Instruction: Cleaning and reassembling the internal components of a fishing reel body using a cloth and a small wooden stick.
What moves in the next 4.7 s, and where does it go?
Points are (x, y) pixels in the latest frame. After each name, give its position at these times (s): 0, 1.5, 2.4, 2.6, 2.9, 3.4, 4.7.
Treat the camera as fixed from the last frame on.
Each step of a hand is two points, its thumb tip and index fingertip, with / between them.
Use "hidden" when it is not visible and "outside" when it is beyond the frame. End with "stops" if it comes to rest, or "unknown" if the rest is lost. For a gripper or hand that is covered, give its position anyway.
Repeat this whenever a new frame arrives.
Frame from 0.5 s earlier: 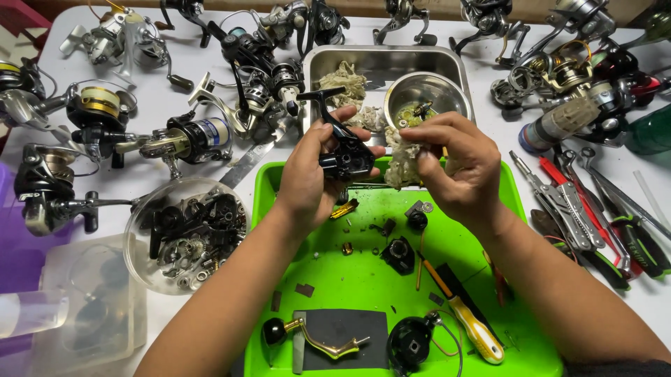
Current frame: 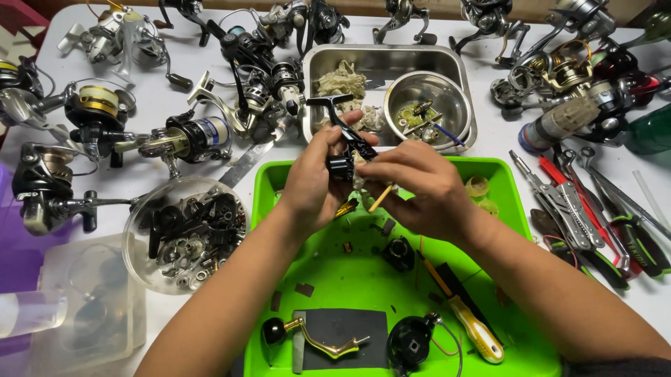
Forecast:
black fishing reel body: (346, 150) (348, 141) (352, 139) (349, 139) (346, 142) (369, 133) (371, 148)
dirty off-white cloth: (365, 180) (364, 164) (364, 181) (360, 165) (389, 158) (384, 164) (378, 193)
small wooden stick: (382, 197) (369, 208) (398, 218) (376, 223) (446, 160) (457, 155) (404, 214)
left hand: (338, 132)/(357, 116) (341, 130)/(349, 104) (345, 131)/(353, 106) (336, 128)/(346, 103) (331, 121)/(346, 98) (365, 129)/(369, 102) (327, 144)/(381, 162)
right hand: (367, 177)/(358, 171) (358, 164)/(350, 168) (354, 168)/(350, 171) (356, 168)/(349, 173) (399, 135)/(394, 127) (392, 147)/(396, 133) (369, 164)/(362, 163)

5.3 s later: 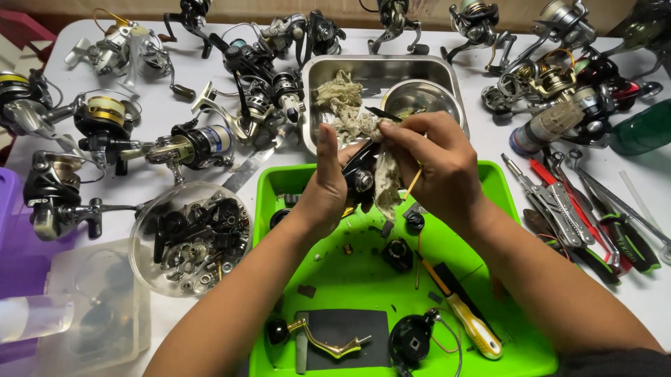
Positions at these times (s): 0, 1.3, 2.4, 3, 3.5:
black fishing reel body: (362, 168) (376, 174) (367, 161) (369, 176) (353, 176)
dirty off-white cloth: (387, 178) (388, 179) (384, 175) (397, 173) (399, 165)
small wooden stick: (414, 181) (419, 169) (398, 165) (434, 159) (427, 161)
left hand: (315, 125)/(392, 156) (377, 146)/(382, 188) (409, 182)/(367, 142) (366, 139)/(387, 188) (345, 131)/(385, 140)
right hand: (392, 133)/(382, 130) (390, 140)/(393, 117) (387, 135)/(387, 133) (394, 131)/(395, 125) (397, 128)/(394, 118)

